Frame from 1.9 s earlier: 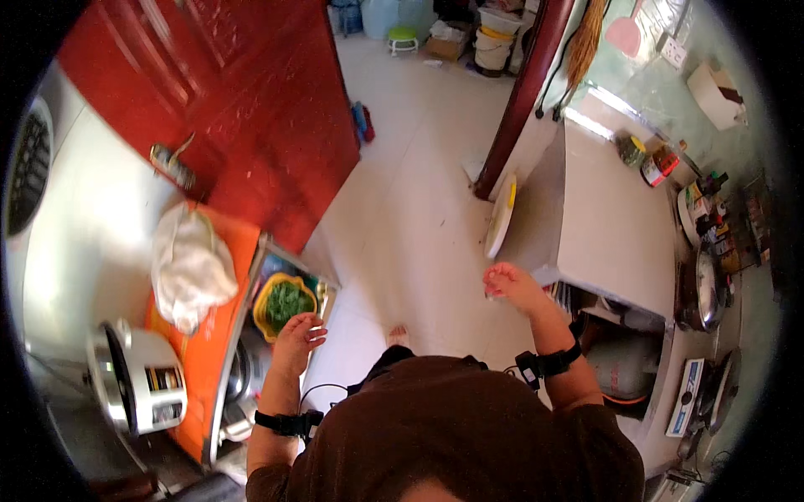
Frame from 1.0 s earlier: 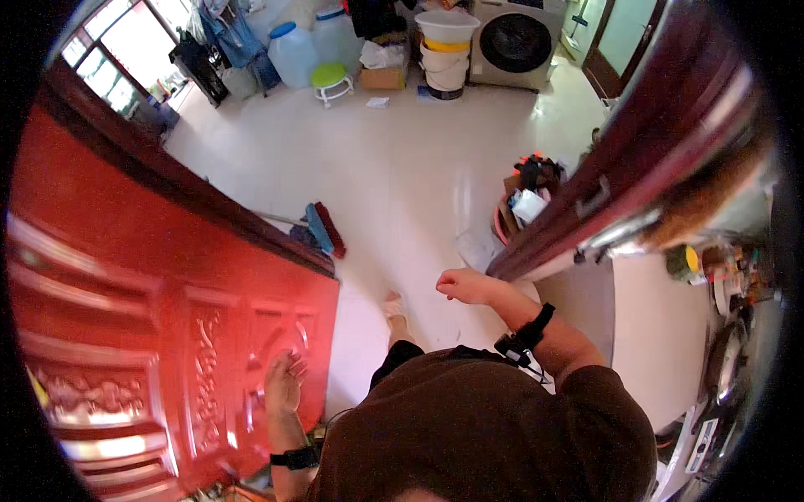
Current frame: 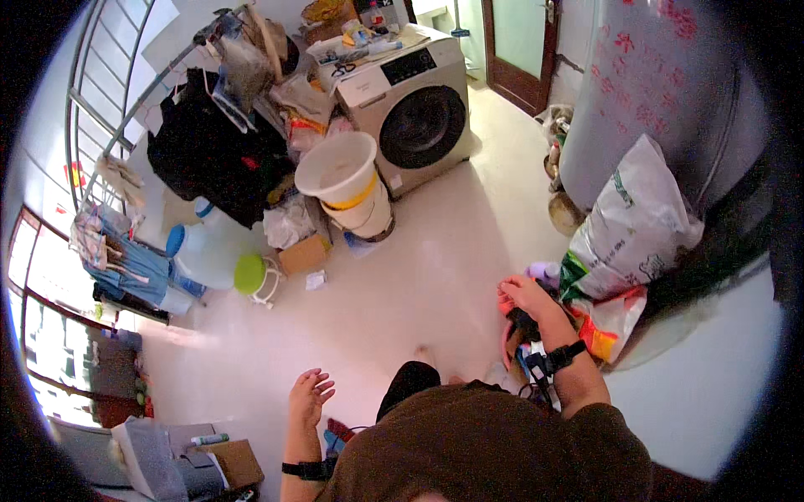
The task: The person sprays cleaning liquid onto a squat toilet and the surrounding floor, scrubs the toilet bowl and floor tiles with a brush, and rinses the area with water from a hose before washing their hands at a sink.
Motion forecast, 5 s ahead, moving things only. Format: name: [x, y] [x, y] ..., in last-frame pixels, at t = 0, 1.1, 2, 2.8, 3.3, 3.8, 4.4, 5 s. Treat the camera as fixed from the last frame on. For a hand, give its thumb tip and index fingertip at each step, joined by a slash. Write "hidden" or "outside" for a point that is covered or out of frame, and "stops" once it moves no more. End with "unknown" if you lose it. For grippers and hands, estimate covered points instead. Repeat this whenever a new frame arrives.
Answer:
left hand: [313, 375]/[317, 371] [441, 78]/[444, 80] [459, 25]/[461, 27] [439, 20]/[441, 22] [426, 27]/[427, 29] [423, 35]/[424, 39] [385, 34]/[386, 38] [374, 46]/[376, 50]
right hand: [503, 286]/[499, 290] [535, 87]/[534, 92] [515, 33]/[514, 36] [471, 15]/[470, 17] [423, 14]/[423, 19] [394, 22]/[395, 27] [369, 40]/[371, 42] [367, 33]/[366, 34]

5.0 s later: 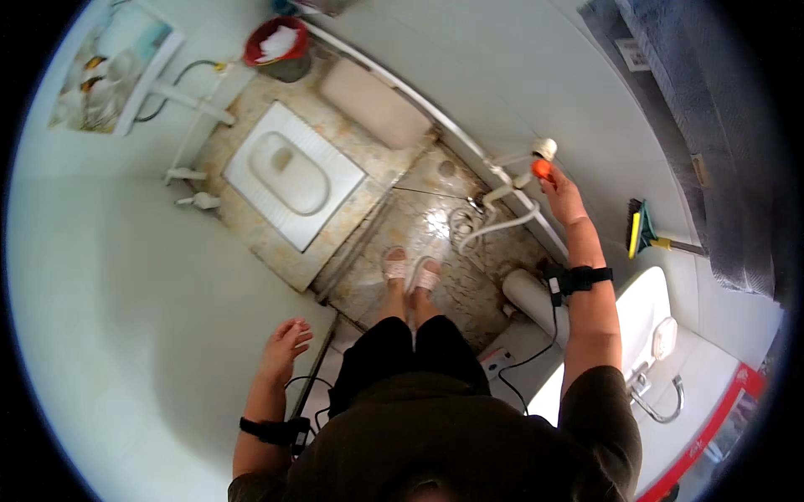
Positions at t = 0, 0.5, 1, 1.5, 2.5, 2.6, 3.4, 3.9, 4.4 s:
white water hose: [470, 230] [470, 230] [473, 226] [480, 238] [405, 220] [380, 209] [262, 234] [305, 219] [296, 217]
left hand: [296, 325]/[301, 322] [316, 319]/[319, 319] [322, 324]/[327, 323] [315, 338]/[321, 335] [279, 321]/[287, 315] [269, 315]/[276, 309] [286, 274]/[278, 256] [324, 266]/[310, 238] [310, 237]/[311, 223]
right hand: [543, 179]/[546, 166] [544, 228]/[546, 229] [540, 215]/[536, 228] [466, 305]/[469, 298] [374, 194]/[380, 178] [337, 171]/[343, 153] [236, 248]/[248, 243] [293, 236]/[300, 228] [282, 231]/[287, 218]

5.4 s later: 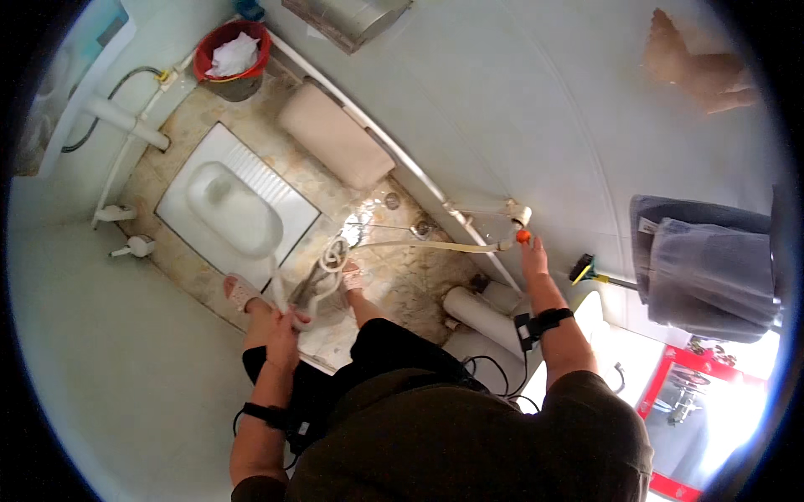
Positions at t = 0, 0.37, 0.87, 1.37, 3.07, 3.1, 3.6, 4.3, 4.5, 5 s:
white water hose: [329, 261] [345, 258] [383, 258] [390, 229] [373, 213] stops
white spray bottle with green nozzle: [137, 247] [137, 247] [137, 247] [137, 247] [299, 274] [301, 270] [320, 273] [384, 304] [390, 315] [386, 304]
left hand: [288, 310]/[292, 308] [358, 286]/[359, 282] [378, 275]/[372, 259] [246, 300]/[246, 299] [268, 282]/[269, 268] [273, 281]/[274, 267] [336, 302]/[305, 261] [415, 346]/[377, 315] [420, 359]/[383, 326] [408, 350]/[375, 325]
right hand: [535, 240]/[545, 230] [503, 257]/[497, 253] [426, 234]/[423, 236] [462, 202]/[465, 195] [279, 293]/[267, 258] [281, 291]/[270, 260] [314, 280]/[300, 237] [370, 297]/[362, 286] [374, 318]/[365, 303] [368, 318]/[370, 311]

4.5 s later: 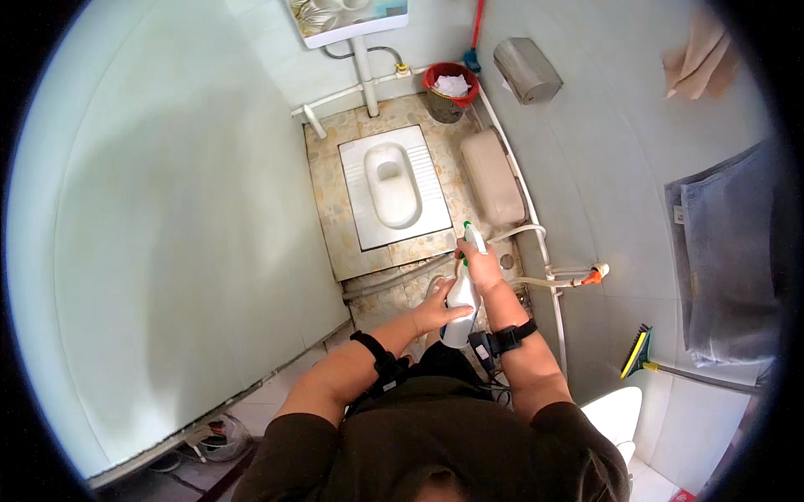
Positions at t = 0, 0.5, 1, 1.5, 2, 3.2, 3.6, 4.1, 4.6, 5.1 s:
white spray bottle with green nozzle: [461, 299] [452, 292] [383, 277] [373, 263] [402, 236] [410, 333] [384, 347] [387, 347] [445, 288] [478, 254]
left hand: [469, 312]/[457, 278] [464, 303]/[449, 283] [413, 298]/[388, 283] [399, 281]/[378, 263] [426, 263]/[404, 239] [431, 352]/[420, 338] [414, 366]/[411, 355] [418, 367]/[415, 359] [457, 315]/[443, 288] [483, 290]/[469, 262]
right hand: [461, 244]/[459, 243] [458, 239]/[460, 245] [368, 237]/[375, 238] [358, 219]/[369, 215] [396, 188]/[404, 191] [406, 296]/[414, 296] [370, 322]/[380, 317] [374, 324]/[382, 320] [455, 242]/[462, 244] [487, 222]/[491, 224]

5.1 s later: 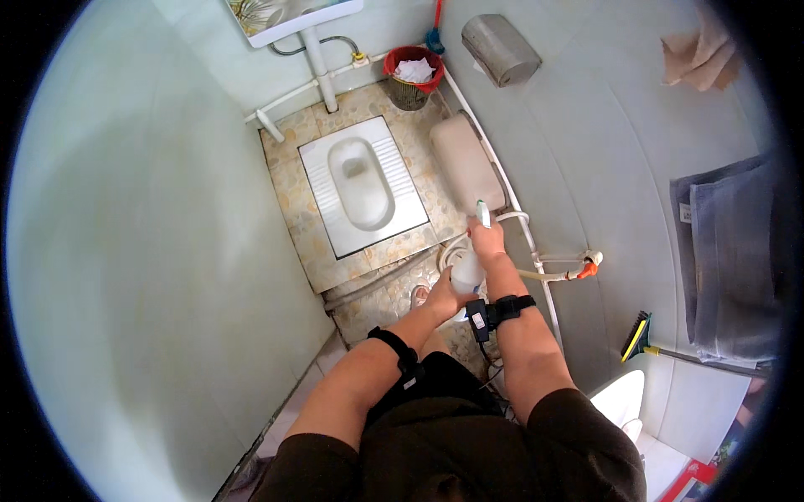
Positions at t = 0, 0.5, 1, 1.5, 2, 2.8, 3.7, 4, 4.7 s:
white spray bottle with green nozzle: [469, 266] [441, 233] [410, 270] [406, 289] [424, 257] [327, 153] [297, 121] [286, 130] [286, 130]
left hand: [475, 298]/[457, 267] [463, 255]/[447, 236] [431, 279]/[414, 267] [426, 308]/[406, 293] [440, 278]/[423, 264] [338, 203]/[307, 191] [299, 213]/[293, 222] [301, 194]/[295, 198] [315, 175]/[311, 176]
right hand: [472, 221]/[476, 222] [428, 184]/[434, 183] [373, 234]/[383, 226] [376, 252]/[387, 243] [400, 216]/[407, 214] [326, 148]/[330, 145] [297, 123]/[299, 118] [335, 89]/[335, 94] outside

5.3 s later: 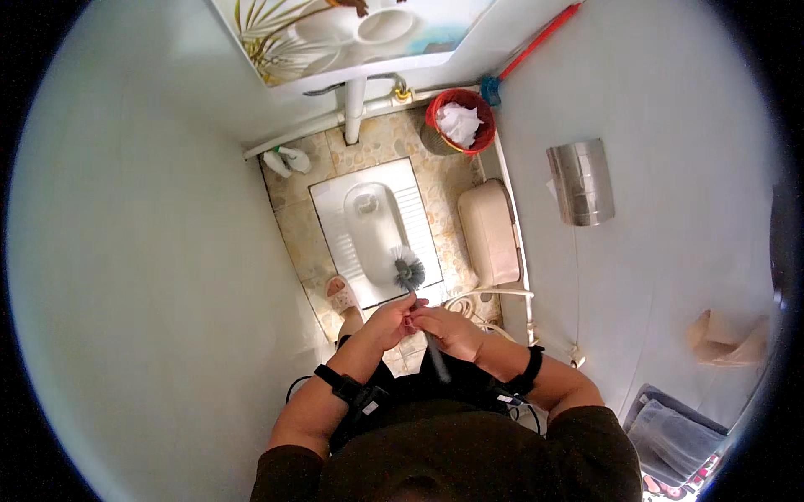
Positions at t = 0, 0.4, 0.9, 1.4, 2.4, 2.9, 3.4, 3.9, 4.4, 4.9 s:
gray toilet brush: [416, 301] [418, 320] [464, 337] [438, 287] [432, 281] [390, 317] [386, 314] [362, 292] [355, 270] [334, 307]
left hand: [412, 295]/[426, 304] [415, 315]/[419, 316] [428, 359]/[418, 352] [393, 413]/[378, 401] [387, 386]/[381, 380] [385, 386]/[382, 380] [380, 383]/[378, 378] [384, 382]/[381, 376] [386, 380]/[383, 374] [389, 384]/[386, 379]
right hand: [430, 333]/[415, 323] [443, 358]/[439, 337] [481, 363]/[479, 348] [452, 311]/[451, 295] [459, 293]/[454, 281] [417, 345]/[411, 332] [415, 343]/[409, 328] [394, 312]/[384, 295] [384, 295]/[376, 277] [368, 324]/[357, 311]

